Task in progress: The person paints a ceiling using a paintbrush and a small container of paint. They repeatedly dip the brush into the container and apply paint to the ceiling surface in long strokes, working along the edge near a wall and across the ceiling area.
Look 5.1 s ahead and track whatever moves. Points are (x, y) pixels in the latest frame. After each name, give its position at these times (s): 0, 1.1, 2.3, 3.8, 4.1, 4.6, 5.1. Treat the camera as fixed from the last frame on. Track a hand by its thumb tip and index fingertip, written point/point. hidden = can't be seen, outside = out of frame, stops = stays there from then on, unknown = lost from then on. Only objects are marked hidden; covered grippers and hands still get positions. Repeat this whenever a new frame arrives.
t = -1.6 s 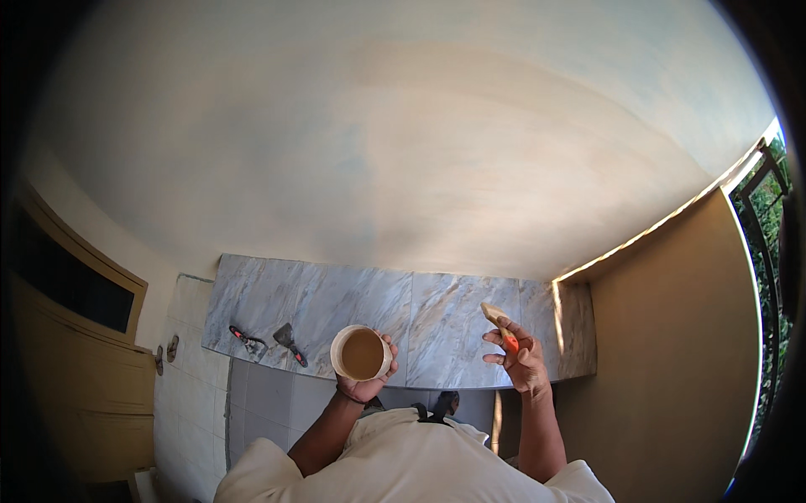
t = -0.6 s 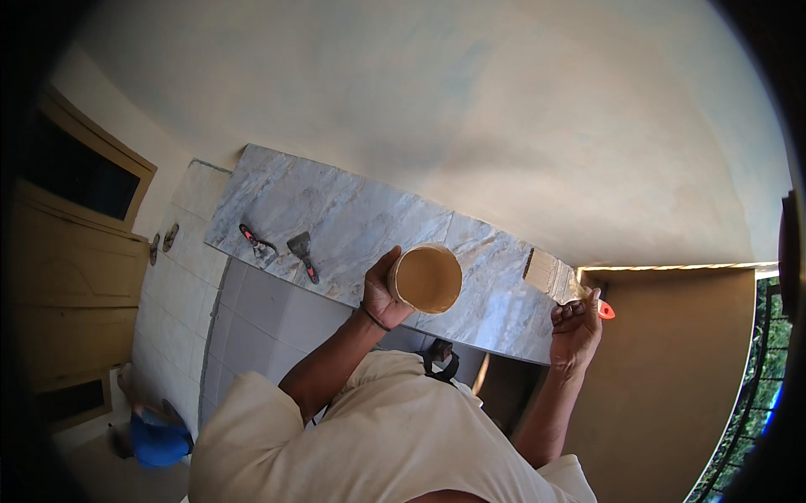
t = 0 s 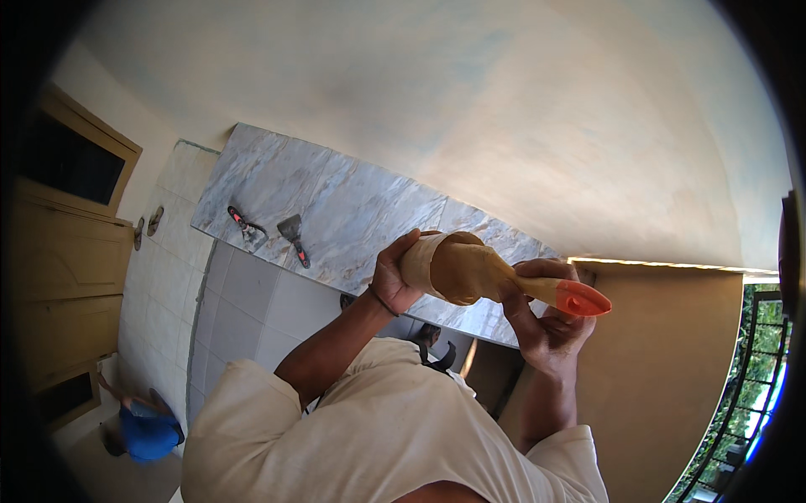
small beige plastic paint cup: (437, 267) (429, 257) (431, 257) (375, 298) (387, 319) (410, 318) (428, 314)
paintbrush with orange-tipped handle: (521, 284) (523, 257) (522, 277) (654, 190) (677, 233) (685, 215) (658, 170)
left hand: (413, 230)/(440, 234) (403, 223)/(432, 226) (409, 229)/(443, 228) (371, 281)/(399, 265) (386, 299)/(413, 285) (409, 302)/(435, 285) (431, 299)/(453, 285)
right hand: (504, 290)/(521, 277) (520, 260)/(538, 247) (544, 277)/(540, 276) (649, 186)/(658, 190) (673, 223)/(679, 226) (679, 209)/(686, 213) (655, 173)/(666, 172)

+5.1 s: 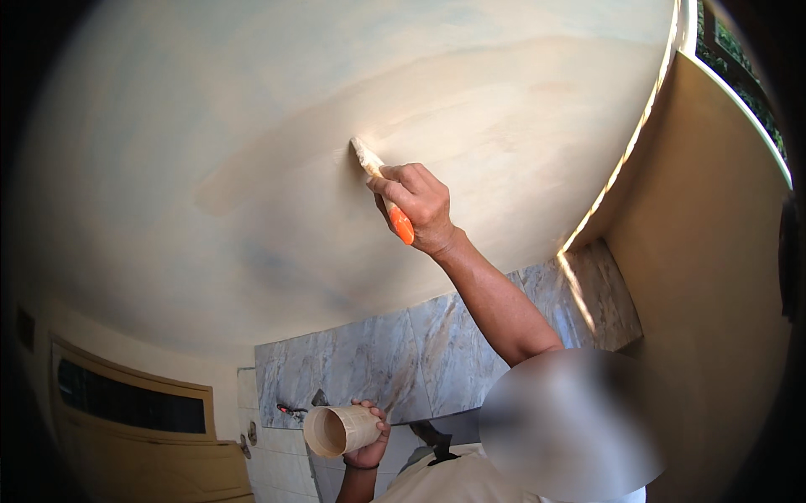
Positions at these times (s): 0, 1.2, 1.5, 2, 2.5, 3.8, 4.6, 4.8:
small beige plastic paint cup: (339, 430) (295, 449) (291, 446) (295, 442) (296, 434) (282, 451) stops
paintbrush with orange-tipped handle: (380, 186) (483, 160) (343, 215) (496, 123) (265, 226) (400, 189) (306, 196) (233, 255)
left hand: (337, 419)/(352, 403) (289, 437)/(301, 424) (288, 434)/(299, 421) (291, 431)/(303, 416) (291, 424)/(305, 410) (276, 442)/(288, 428) (274, 441)/(285, 427) (272, 436)/(284, 423)
right hand: (391, 185)/(384, 178) (468, 160)/(475, 156) (344, 215)/(339, 213) (485, 120)/(492, 114) (274, 233)/(260, 226) (384, 186)/(387, 184) (301, 193)/(296, 193) (240, 253)/(229, 253)

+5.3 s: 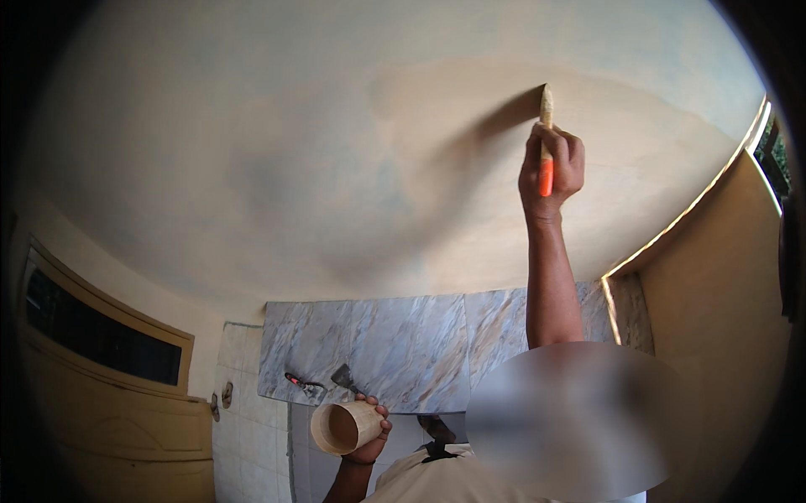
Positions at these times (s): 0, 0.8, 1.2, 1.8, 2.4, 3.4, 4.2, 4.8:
small beige plastic paint cup: (345, 426) (366, 426) (396, 419) (457, 407) (481, 401) (502, 415) (494, 434) (469, 438)
paintbrush with orange-tipped handle: (547, 137) (549, 155) (662, 184) (588, 175) (635, 168) (711, 168) (678, 206) (647, 198)
left hand: (338, 413)/(358, 397) (362, 413)/(380, 396) (394, 404)/(413, 387) (457, 392)/(474, 373) (481, 386)/(498, 368) (505, 395)/(518, 380) (493, 413)/(508, 395) (466, 416)/(483, 397)
right hand: (533, 133)/(538, 125) (537, 161)/(542, 152) (653, 181)/(657, 180) (584, 181)/(590, 181) (629, 173)/(636, 171) (707, 166)/(709, 166) (673, 204)/(676, 203) (643, 198)/(646, 198)

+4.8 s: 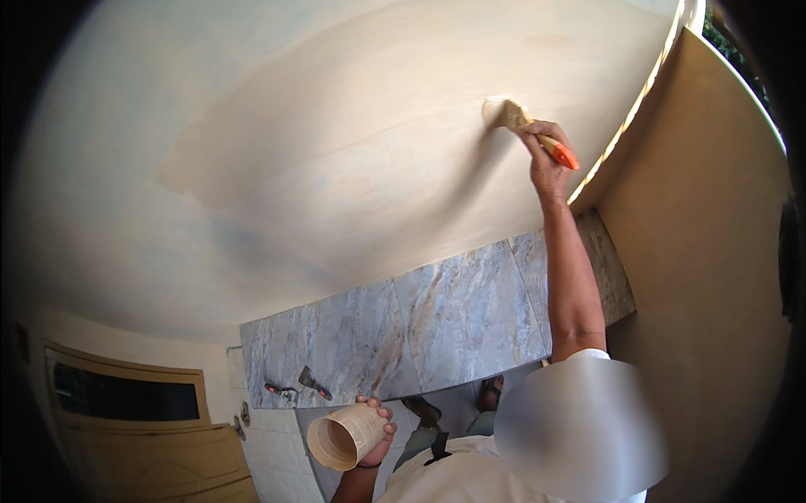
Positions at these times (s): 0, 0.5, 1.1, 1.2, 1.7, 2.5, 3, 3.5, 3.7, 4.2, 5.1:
small beige plastic paint cup: (345, 436) (320, 429) (316, 434) (313, 430) (317, 433) (287, 432) (288, 429) (289, 414) (297, 406) (336, 393) (306, 424)
paintbrush with orange-tipped handle: (529, 130) (355, 200) (428, 150) (361, 186) (389, 164) (271, 233) (195, 195) (325, 290) (396, 307) (476, 308) (440, 59)
left hand: (341, 416)/(357, 398) (317, 409)/(333, 395) (311, 417)/(327, 402) (308, 411)/(324, 397) (303, 411)/(324, 402) (273, 414)/(287, 405) (273, 415)/(282, 404) (274, 400)/(286, 389) (285, 393)/(299, 381) (323, 386)/(347, 371) (291, 415)/(303, 400)
right hand: (523, 130)/(527, 129) (356, 211)/(350, 210) (419, 154)/(415, 149) (359, 197)/(352, 192) (380, 165)/(375, 162) (274, 239)/(261, 237) (206, 202)/(194, 208) (322, 294)/(320, 291) (399, 303)/(407, 298) (488, 308)/(492, 301) (437, 63)/(443, 57)

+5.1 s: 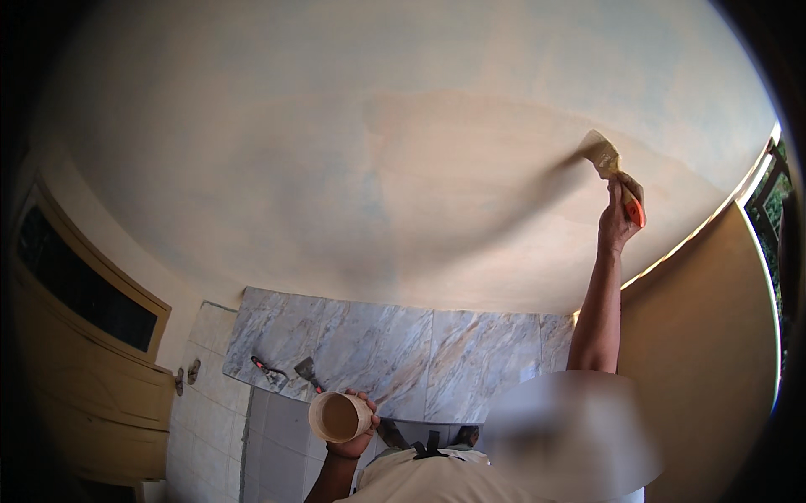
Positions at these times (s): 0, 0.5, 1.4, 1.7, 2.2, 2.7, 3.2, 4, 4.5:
small beige plastic paint cup: (340, 416) (350, 422) (437, 419) (479, 400) (515, 391) (502, 397) (498, 397) (485, 399) (473, 399)
paintbrush with orange-tipped handle: (616, 176) (435, 224) (561, 311) (628, 348) (593, 399) (545, 397) (533, 395) (541, 403) (532, 396)
left hand: (325, 403)/(348, 391) (341, 405)/(364, 394) (431, 407)/(454, 395) (462, 387)/(487, 380) (493, 368)/(514, 370) (474, 372)/(496, 372) (470, 372)/(491, 371) (462, 375)/(484, 374) (449, 377)/(471, 376)
right hand: (614, 178)/(617, 175) (433, 233)/(432, 229) (558, 311)/(564, 306) (645, 353)/(644, 348) (583, 402)/(595, 394) (530, 400)/(538, 393) (518, 398)/(523, 393) (536, 406)/(543, 399) (532, 397)/(540, 390)

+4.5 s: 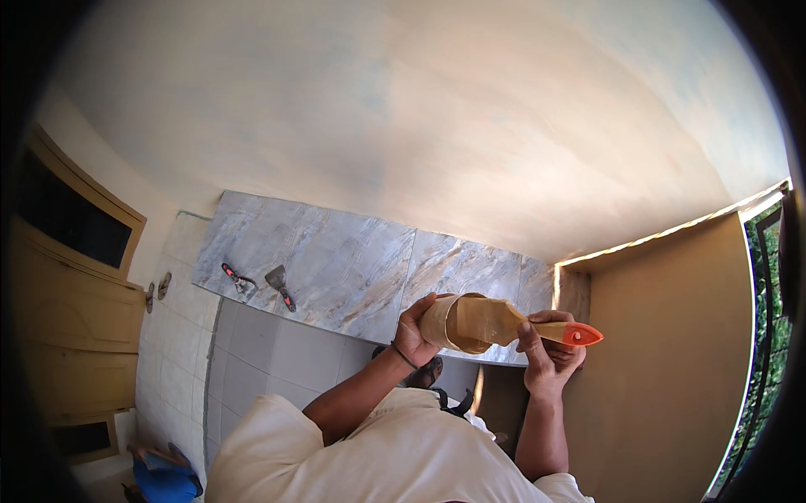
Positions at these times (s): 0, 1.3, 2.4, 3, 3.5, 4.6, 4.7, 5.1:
small beige plastic paint cup: (453, 323) (432, 325) (525, 336) (473, 354) (501, 348) (537, 347) stops
paintbrush with orange-tipped handle: (524, 327) (498, 333) (635, 277) (640, 241) (656, 239) (632, 232) (642, 235) (644, 221)
left hand: (431, 295)/(454, 298) (416, 297)/(451, 298) (525, 316)/(543, 313) (462, 324)/(487, 323) (491, 317)/(513, 317) (528, 318)/(546, 322) stops
right hand: (524, 328)/(534, 321) (526, 329)/(517, 328) (641, 286)/(641, 281) (635, 237)/(640, 238) (649, 235)/(653, 237) (637, 235)/(641, 233) (641, 237)/(646, 236) (638, 223)/(645, 221)

